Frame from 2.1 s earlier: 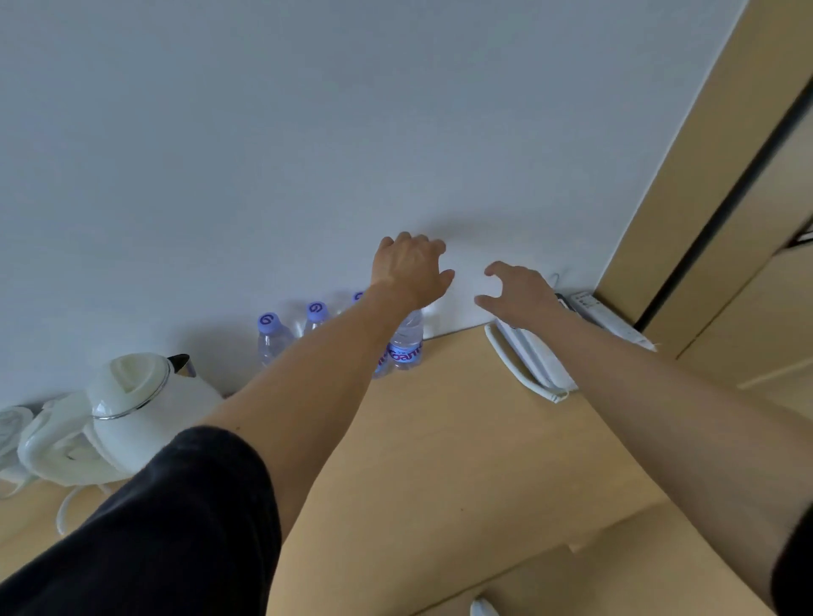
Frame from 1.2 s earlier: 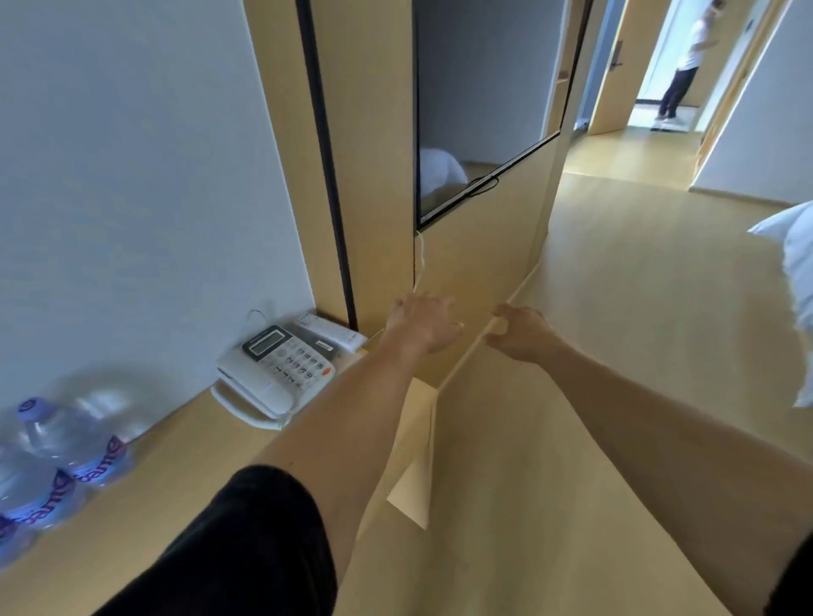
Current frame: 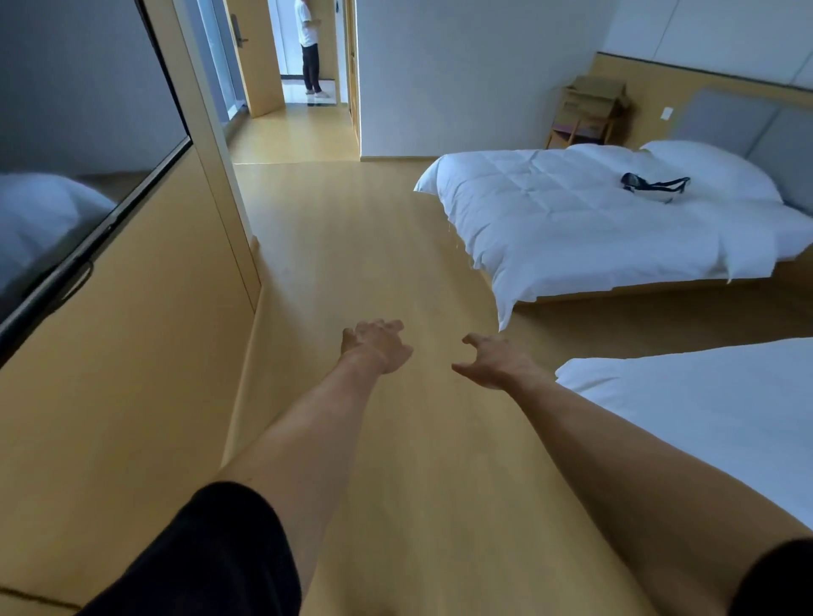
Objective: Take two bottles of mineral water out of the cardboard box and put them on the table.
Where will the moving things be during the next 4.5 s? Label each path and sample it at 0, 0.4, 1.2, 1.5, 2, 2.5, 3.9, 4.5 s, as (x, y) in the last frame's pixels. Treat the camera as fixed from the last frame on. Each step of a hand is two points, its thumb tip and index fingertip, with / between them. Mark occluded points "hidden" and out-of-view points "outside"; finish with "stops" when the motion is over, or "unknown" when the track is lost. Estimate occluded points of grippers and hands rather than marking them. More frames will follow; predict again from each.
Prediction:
left hand: (408, 346)/(396, 328) (537, 354)/(524, 330) outside outside outside outside outside outside
right hand: (452, 364)/(465, 339) (592, 377)/(608, 354) outside outside outside outside outside outside

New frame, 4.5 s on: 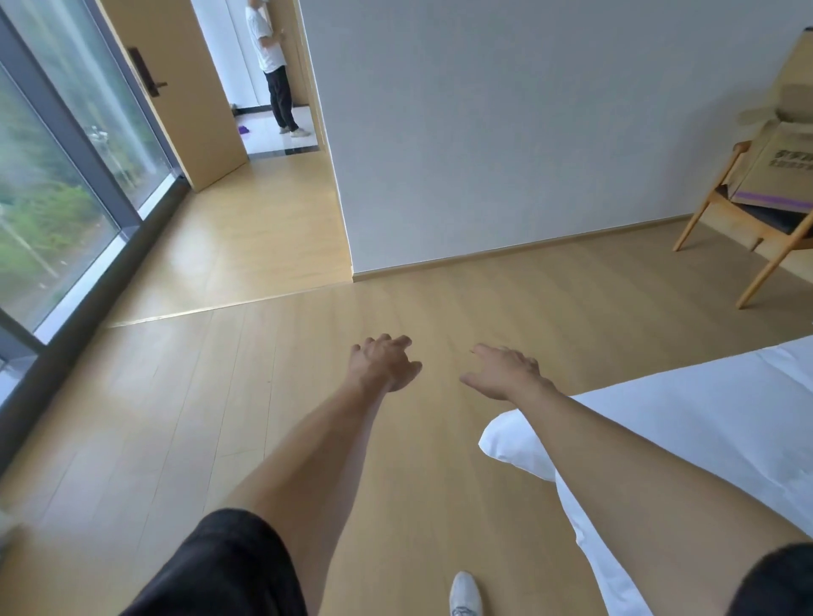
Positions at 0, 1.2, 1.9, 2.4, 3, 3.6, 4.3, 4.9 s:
left hand: (417, 360)/(408, 341) (413, 186)/(409, 181) (408, 159)/(405, 157) (426, 141)/(423, 140) (439, 124)/(440, 125) (478, 116)/(480, 117) (548, 102)/(552, 102) (609, 101)/(613, 102)
right hand: (463, 374)/(475, 353) (439, 197)/(447, 194) (425, 165)/(432, 164) (440, 143)/(445, 143) (453, 130)/(459, 130) (487, 121)/(495, 121) (558, 106)/(568, 107) (618, 102)/(630, 100)

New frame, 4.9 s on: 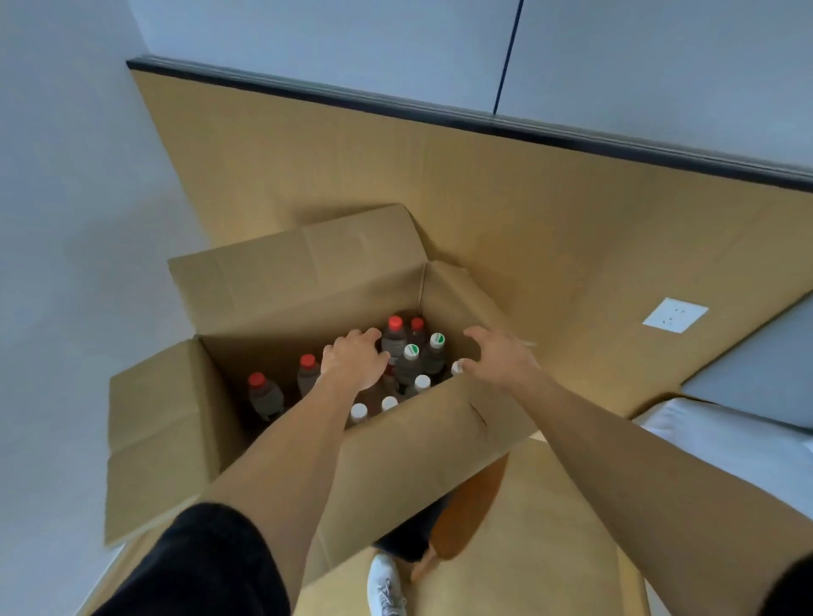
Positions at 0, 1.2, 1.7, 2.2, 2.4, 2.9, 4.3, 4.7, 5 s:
clear water bottle with green label: (409, 366) (381, 188) (355, 171) (340, 169) (341, 180) (338, 207) (324, 243) (321, 248) (318, 237)
clear water bottle with green label: (433, 356) (396, 183) (384, 166) (355, 167) (357, 177) (353, 200) (340, 235) stops
left hand: (384, 353)/(376, 339) (383, 186)/(380, 177) (354, 169)/(353, 165) (341, 171)/(339, 163) (340, 179)/(339, 174) (341, 207)/(335, 202) (313, 222)/(325, 235) (314, 227)/(322, 241) (312, 217)/(319, 230)
right hand: (459, 362)/(465, 333) (406, 185)/(400, 166) (389, 162)/(387, 162) (355, 165)/(355, 161) (358, 180)/(355, 173) (352, 201)/(350, 198) (324, 218)/(324, 235) (322, 224)/(322, 245) (327, 220)/(323, 235)

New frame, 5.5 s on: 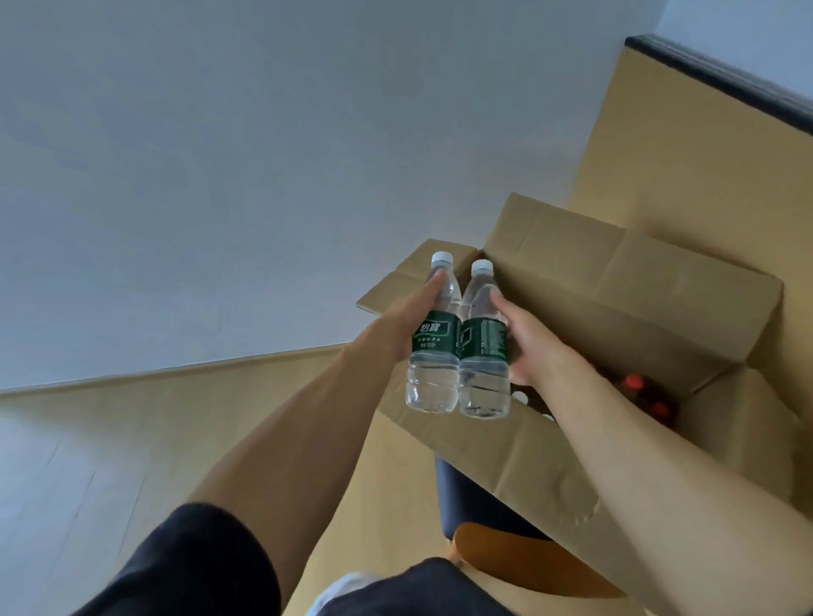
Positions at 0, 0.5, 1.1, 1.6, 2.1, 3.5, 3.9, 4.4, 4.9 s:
clear water bottle with green label: (436, 334) (433, 333) (440, 377) (424, 449) (341, 541) outside hidden hidden hidden
clear water bottle with green label: (484, 340) (487, 341) (497, 370) (474, 416) (390, 484) outside hidden hidden hidden
left hand: (451, 272)/(452, 303) (445, 263)/(452, 298) (455, 315)/(459, 343) (417, 386)/(426, 400) (306, 487)/(330, 493) unknown
right hand: (479, 292)/(466, 313) (495, 283)/(457, 317) (484, 313)/(455, 354) (442, 372)/(430, 408) (336, 458)/(349, 484) unknown

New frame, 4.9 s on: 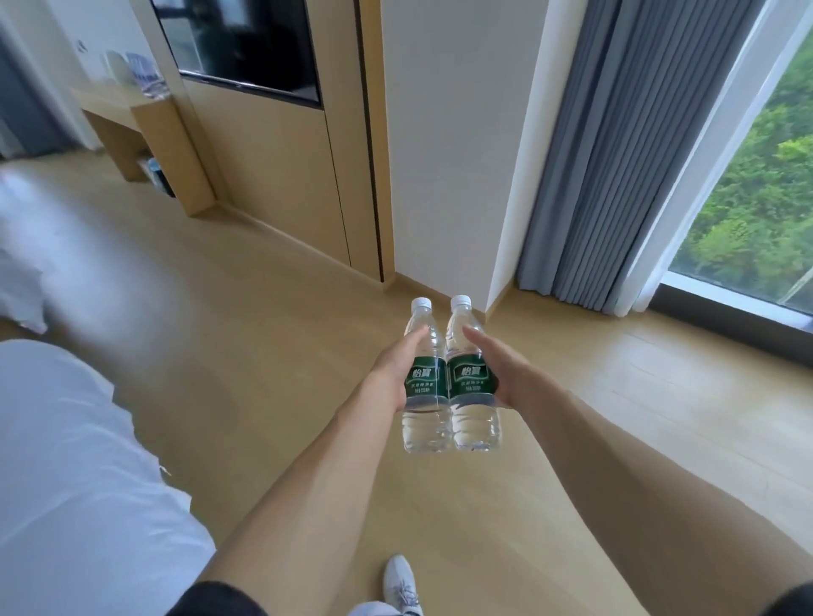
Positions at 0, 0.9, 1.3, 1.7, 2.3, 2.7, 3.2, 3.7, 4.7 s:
clear water bottle with green label: (424, 376) (348, 234) (328, 185) (304, 171) (215, 143) (159, 143) (84, 141) (35, 143) outside
clear water bottle with green label: (471, 375) (379, 231) (354, 180) (327, 165) (238, 138) (182, 142) (105, 139) (56, 143) outside
left hand: (434, 328)/(433, 346) (355, 200)/(355, 225) (329, 154)/(328, 179) (303, 144)/(306, 164) (211, 118)/(219, 134) (149, 119)/(160, 134) (66, 117)/(77, 138) (13, 122)/(30, 136) outside
right hand: (456, 329)/(447, 356) (366, 201)/(364, 226) (339, 155)/(340, 180) (312, 144)/(313, 164) (218, 119)/(224, 136) (158, 124)/(164, 141) (77, 124)/(85, 143) (24, 130)/(35, 148) outside

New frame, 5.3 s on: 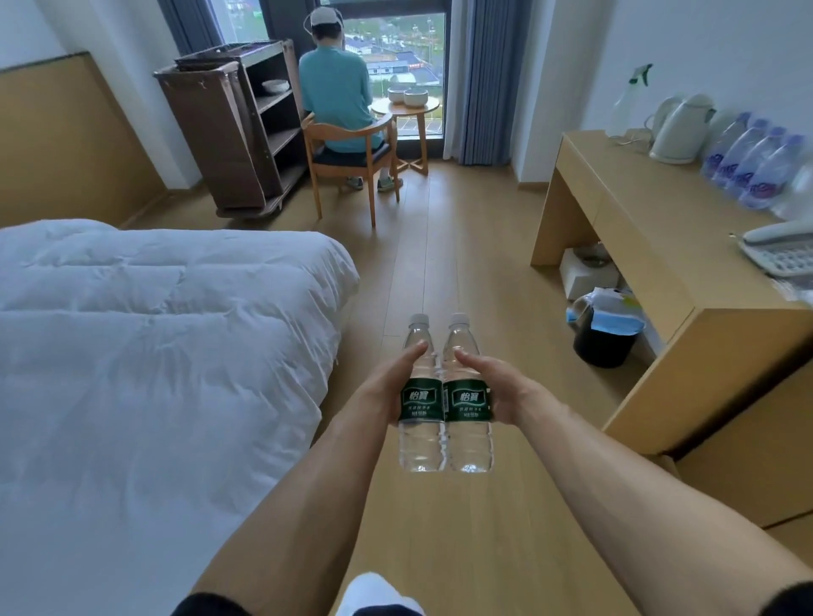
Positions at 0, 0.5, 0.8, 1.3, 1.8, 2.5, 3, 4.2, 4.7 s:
clear water bottle with green label: (420, 396) (434, 310) (422, 250) (410, 216) (412, 165) (438, 131) (457, 106) (543, 83) (587, 85)
clear water bottle with green label: (466, 396) (470, 311) (451, 250) (435, 218) (432, 168) (455, 134) (470, 106) (554, 87) (579, 88)
left hand: (436, 344)/(445, 372) (446, 272)/(454, 299) (432, 216)/(438, 239) (420, 187)/(423, 208) (417, 142)/(421, 154) (442, 113)/(440, 122) (461, 98)/(460, 97) (548, 76)/(555, 70) (596, 77)/(605, 73)
right hand: (447, 355)/(438, 376) (454, 277)/(451, 296) (442, 221)/(438, 237) (427, 192)/(431, 208) (426, 146)/(427, 157) (451, 119)/(454, 126) (466, 100)/(475, 97) (552, 85)/(562, 81) (577, 87)/(590, 84)

